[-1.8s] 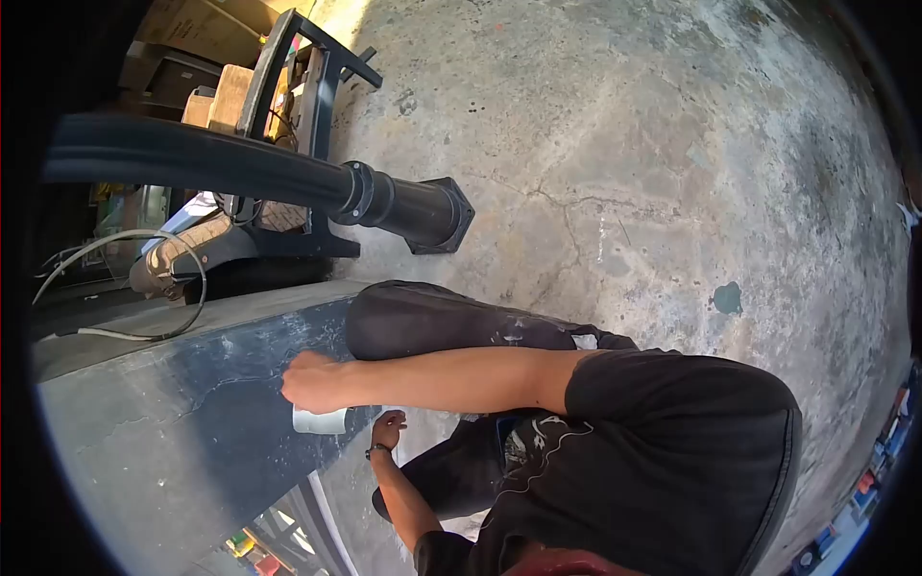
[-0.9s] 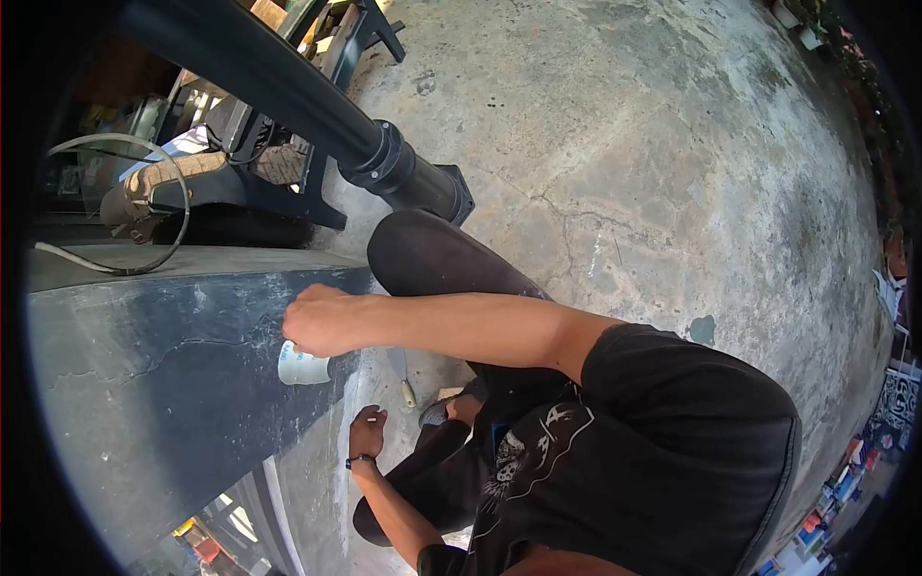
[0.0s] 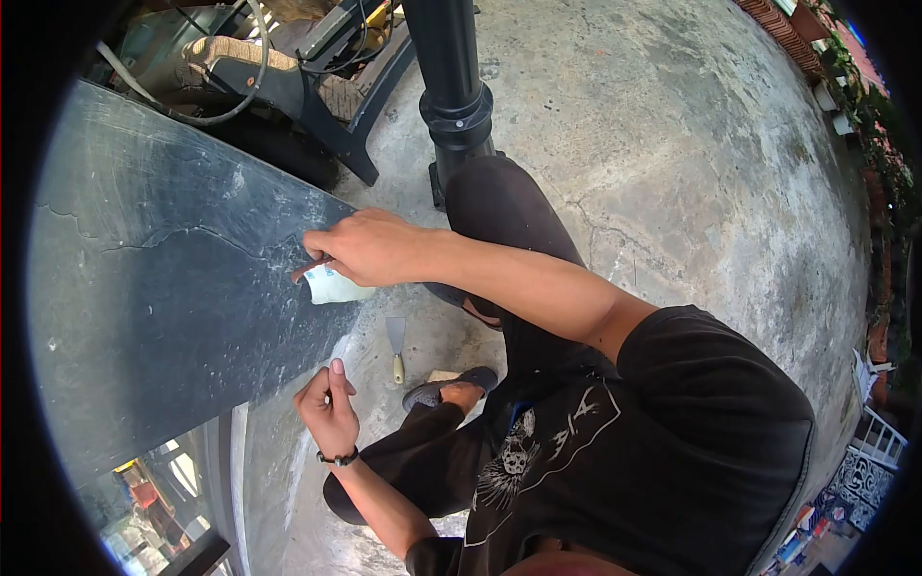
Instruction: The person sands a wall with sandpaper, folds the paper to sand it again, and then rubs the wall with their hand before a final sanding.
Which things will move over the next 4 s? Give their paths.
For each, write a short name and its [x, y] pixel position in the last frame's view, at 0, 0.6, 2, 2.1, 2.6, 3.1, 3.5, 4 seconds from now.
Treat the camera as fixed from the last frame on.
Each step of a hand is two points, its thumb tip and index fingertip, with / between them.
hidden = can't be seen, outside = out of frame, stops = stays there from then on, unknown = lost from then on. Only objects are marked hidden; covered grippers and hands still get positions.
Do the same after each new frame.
pale sandpaper sheet with blue print: [336, 284] [369, 258] [348, 189] [345, 189] [353, 185] [351, 193] [350, 196] [352, 203]
left hand: [337, 367]/[342, 373] [363, 561]/[356, 542] [308, 381]/[296, 373] stops
right hand: [334, 266]/[330, 258] [366, 240]/[358, 231] [320, 205]/[331, 166] [318, 203]/[330, 165] [328, 198]/[336, 164] [323, 202]/[330, 172] [328, 205]/[331, 178] [327, 212]/[334, 185]

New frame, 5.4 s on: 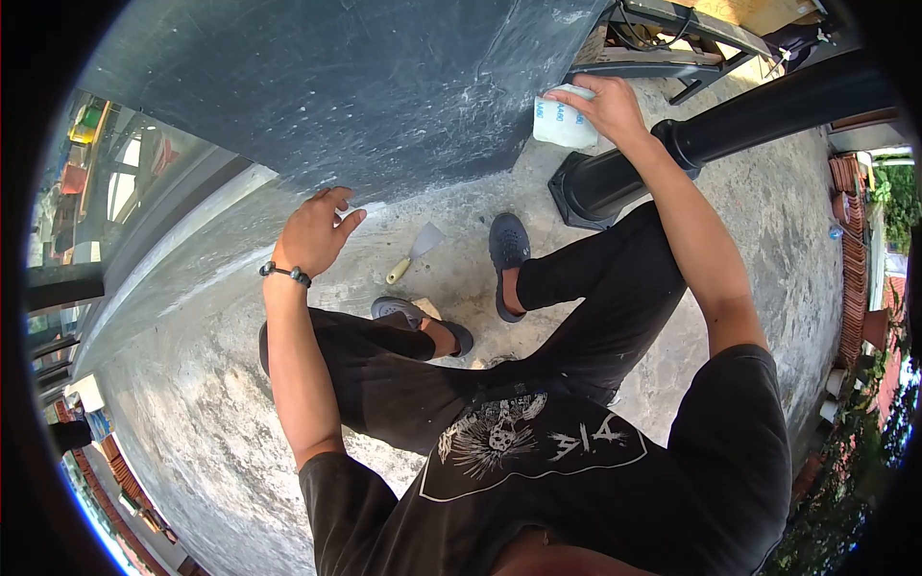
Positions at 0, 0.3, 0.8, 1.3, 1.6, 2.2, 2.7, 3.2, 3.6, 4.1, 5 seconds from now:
pale sandpaper sheet with blue print: [563, 120] [565, 121] [568, 122] [570, 123] [572, 117] [573, 99] [574, 96] [575, 99] [577, 105] [579, 104] [579, 112]
right hand: [550, 96]/[571, 93] [550, 96]/[571, 95] [552, 95]/[575, 93] [550, 96]/[571, 87] [551, 96]/[572, 88] [558, 81]/[575, 79] [560, 71]/[575, 77] [564, 71]/[577, 78] [568, 69]/[583, 76] [565, 75]/[580, 79] [562, 81]/[580, 83]

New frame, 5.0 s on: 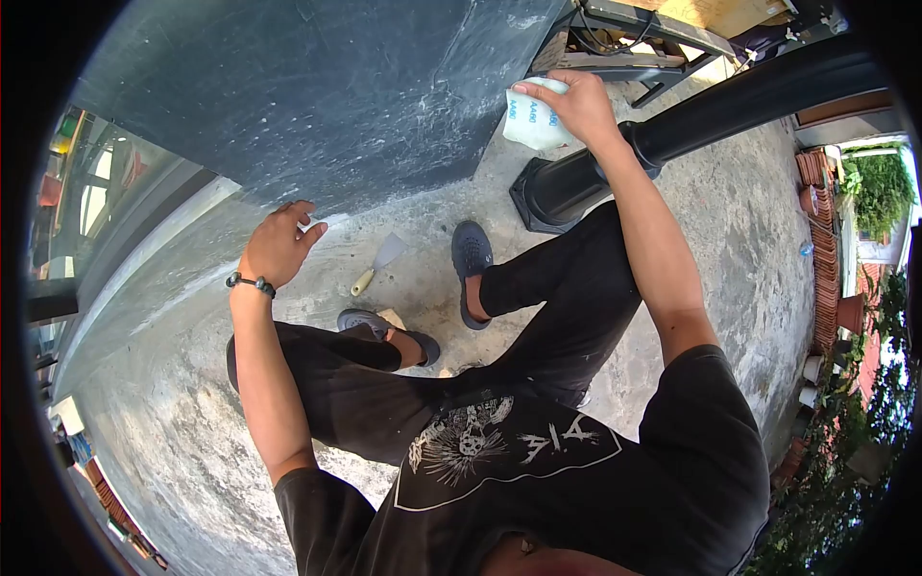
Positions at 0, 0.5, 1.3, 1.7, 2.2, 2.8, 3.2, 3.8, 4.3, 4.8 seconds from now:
pale sandpaper sheet with blue print: [536, 117] [537, 112] [537, 111] [534, 107] [537, 102] [534, 107] [542, 92] [547, 92] [519, 131] [510, 173]
right hand: [519, 86]/[538, 88] [519, 86]/[540, 87] [522, 82]/[543, 85] [522, 75]/[541, 80] [523, 70]/[541, 76] [517, 78]/[539, 79] [525, 64]/[545, 66] [534, 53]/[553, 66] [507, 109]/[527, 108] [503, 169]/[505, 145]

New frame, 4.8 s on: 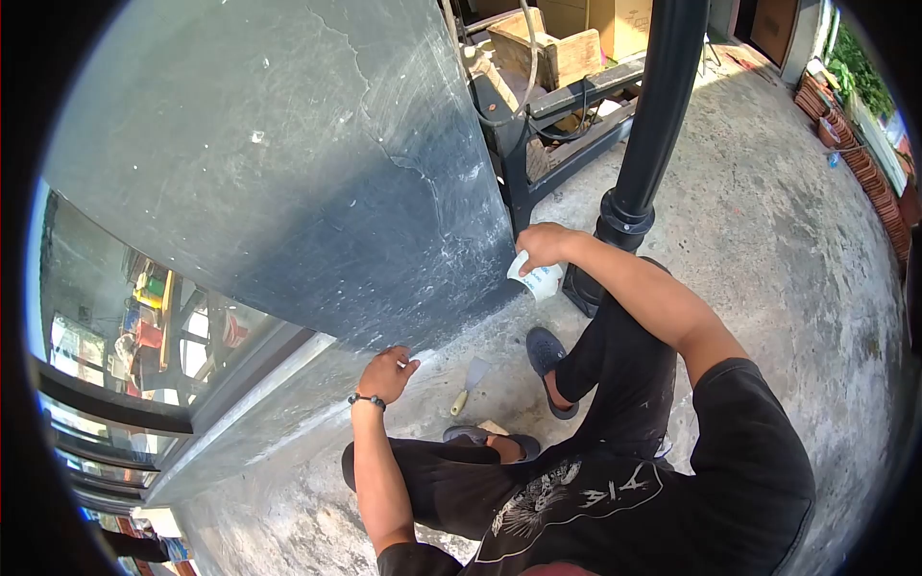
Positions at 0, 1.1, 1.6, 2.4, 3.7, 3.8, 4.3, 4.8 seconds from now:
pale sandpaper sheet with blue print: [536, 278] [460, 319] [467, 321] [487, 299] [478, 277] stops
left hand: [417, 362]/[408, 353] [456, 325]/[460, 338] [454, 329]/[450, 339] [452, 333]/[446, 323] [442, 351]/[438, 342] stops
right hand: [527, 277]/[525, 257] [467, 351]/[452, 302] [460, 345]/[461, 276] [471, 289]/[482, 282] [464, 256]/[485, 260] stops

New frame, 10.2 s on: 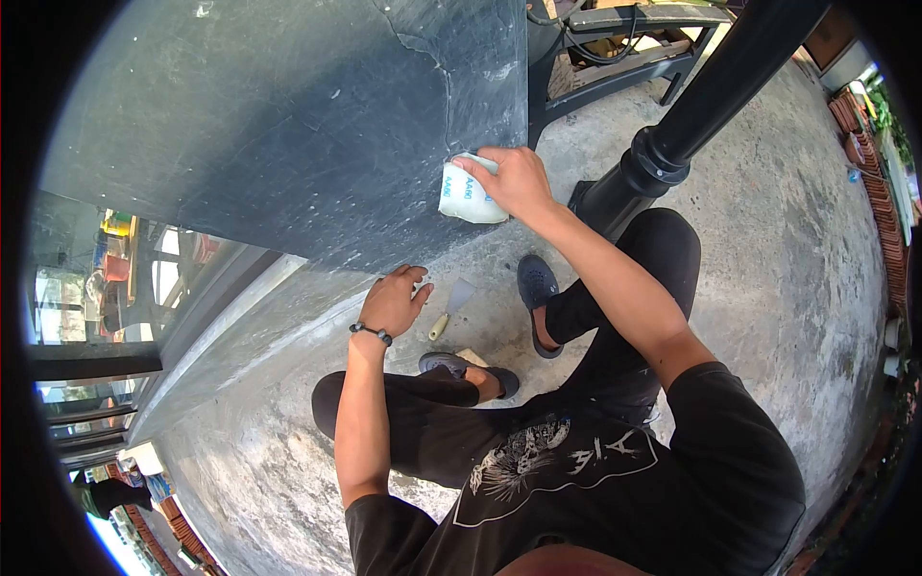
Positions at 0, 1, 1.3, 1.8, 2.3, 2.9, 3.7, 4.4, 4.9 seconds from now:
pale sandpaper sheet with blue print: [470, 192] [474, 191] [471, 185] [474, 183] [470, 180] [488, 208] [486, 193] stops
right hand: [459, 159]/[480, 169] [466, 158]/[483, 169] [462, 156]/[481, 168] [464, 152]/[478, 165] [464, 149]/[477, 164] [475, 182]/[491, 186] [482, 159]/[494, 169] stops

